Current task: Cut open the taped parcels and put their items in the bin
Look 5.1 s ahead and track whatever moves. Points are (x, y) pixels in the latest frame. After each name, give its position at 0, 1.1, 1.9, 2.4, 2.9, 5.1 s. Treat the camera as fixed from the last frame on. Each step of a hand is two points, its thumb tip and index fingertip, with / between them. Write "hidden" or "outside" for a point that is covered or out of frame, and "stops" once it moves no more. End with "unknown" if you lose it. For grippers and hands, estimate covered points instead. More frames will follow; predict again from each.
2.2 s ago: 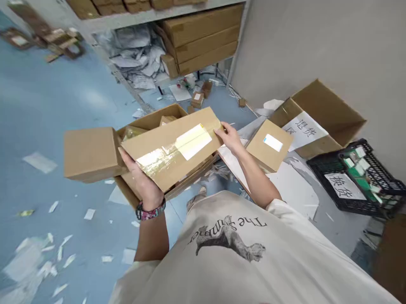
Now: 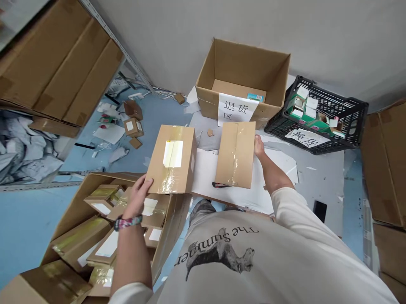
large parcel with yellow tape and white labels: (173, 160) (188, 154) (188, 149) stops
small parcel with clear tape and white-teal label: (236, 154) (247, 158) (249, 157) (229, 151) (225, 148) (270, 186)
left hand: (156, 178)/(152, 175) (170, 148)/(182, 157) (237, 163)/(232, 154) (217, 159)/(213, 148) (272, 204)/(278, 202) (248, 180)/(245, 176)
right hand: (255, 133)/(251, 138) (207, 150)/(195, 153) unknown

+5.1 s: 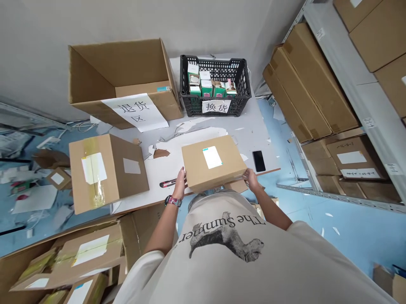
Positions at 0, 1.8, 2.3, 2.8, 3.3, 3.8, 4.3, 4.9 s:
small parcel with clear tape and white-teal label: (213, 163) (216, 163) (232, 156) (217, 159) (208, 154) (206, 150) (216, 157) (214, 153)
left hand: (183, 169)/(185, 167) (195, 171)/(193, 164) (232, 186)/(234, 167) (195, 164)/(194, 159) (188, 167)/(189, 166) (183, 161)/(181, 157) (195, 166)/(194, 160) (188, 171)/(187, 165)

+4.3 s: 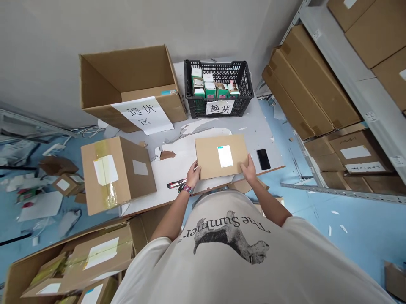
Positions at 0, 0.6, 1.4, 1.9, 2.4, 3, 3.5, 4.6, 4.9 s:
small parcel with clear tape and white-teal label: (221, 156) (219, 153) (218, 150) (216, 154) (210, 156) (215, 154) (200, 161) stops
red and black utility knife: (176, 183) (176, 183) (176, 183) (173, 177) (171, 151) (246, 139) (222, 140) (145, 181) (148, 179)
left hand: (201, 166)/(200, 160) (195, 171)/(193, 165) (179, 171)/(175, 161) (178, 182)/(176, 181) (187, 145)/(185, 143) (196, 151)/(189, 139) (178, 171)/(170, 153) (180, 175)/(174, 154) (180, 175)/(175, 154)
right hand: (241, 163)/(246, 154) (242, 167)/(246, 161) (235, 170)/(236, 169) (236, 171)/(235, 170) (230, 146)/(229, 137) (243, 143)/(243, 137) (225, 146)/(223, 139) (184, 161)/(184, 161) (187, 161)/(186, 161)

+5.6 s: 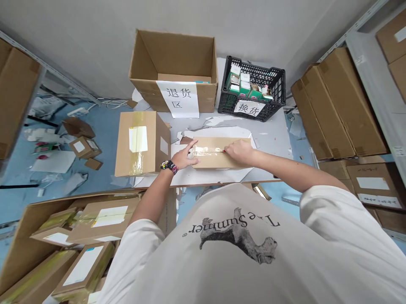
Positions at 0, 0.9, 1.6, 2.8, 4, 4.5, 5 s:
red and black utility knife: (223, 151) (261, 152) (256, 150) (253, 150) (268, 151) (243, 136) (242, 136)
left hand: (199, 161)/(196, 140) (197, 161)/(193, 139) (197, 161)/(192, 139) (197, 161)/(191, 140) (214, 157)/(216, 143) (241, 164)/(240, 153) (243, 159)/(238, 155)
right hand: (232, 150)/(231, 152) (271, 154)/(264, 153) (265, 151)/(259, 151) (262, 150)/(255, 150) (271, 154)/(268, 153) (240, 148)/(240, 137) (239, 147)/(239, 138)

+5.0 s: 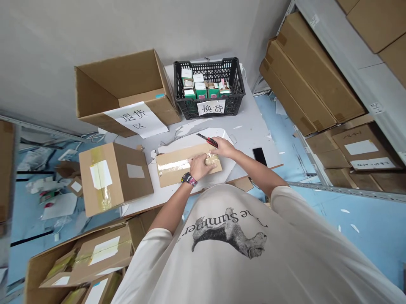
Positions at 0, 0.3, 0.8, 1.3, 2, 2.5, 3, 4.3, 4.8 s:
red and black utility knife: (209, 141) (226, 148) (230, 155) (233, 165) (223, 149) (219, 152) (230, 161) (193, 159) (155, 180)
left hand: (215, 164)/(210, 161) (213, 165)/(210, 162) (213, 165)/(210, 162) (212, 163)/(208, 162) (205, 161)/(205, 151) (207, 159)/(208, 146) (207, 157)/(206, 146) (193, 162)/(195, 155) (152, 174)/(155, 177)
right hand: (209, 153)/(208, 143) (226, 150)/(227, 153) (229, 158)/(234, 160) (230, 167)/(236, 168) (219, 159)/(221, 149) (212, 161)/(216, 151) (234, 163)/(230, 156) (192, 161)/(190, 157) (190, 172)/(185, 164)

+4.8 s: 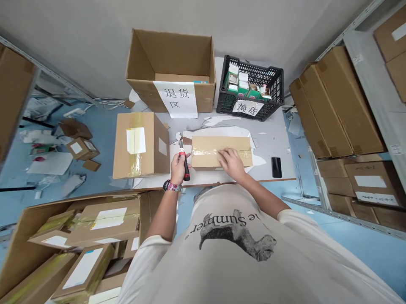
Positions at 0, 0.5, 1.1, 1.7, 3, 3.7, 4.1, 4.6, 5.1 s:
small parcel with clear tape and white-teal label: (221, 153) (231, 153) stops
red and black utility knife: (184, 159) (194, 165) (190, 165) (190, 163) (195, 168) (191, 165) (189, 164) (199, 163) (187, 157)
left hand: (184, 151)/(183, 156) (197, 156)/(195, 161) (192, 157)/(190, 161) (194, 158)/(193, 159) (198, 170)/(197, 173) (193, 170)/(193, 160) (191, 169)/(192, 161) (197, 169)/(200, 161) (188, 163)/(189, 154)
right hand: (220, 160)/(216, 151) (223, 159)/(220, 153) (217, 159)/(214, 156) (204, 163)/(212, 155) (216, 169)/(215, 158) (216, 155)/(214, 141) (218, 157)/(211, 146) (219, 156)/(212, 146) (221, 153)/(213, 146)

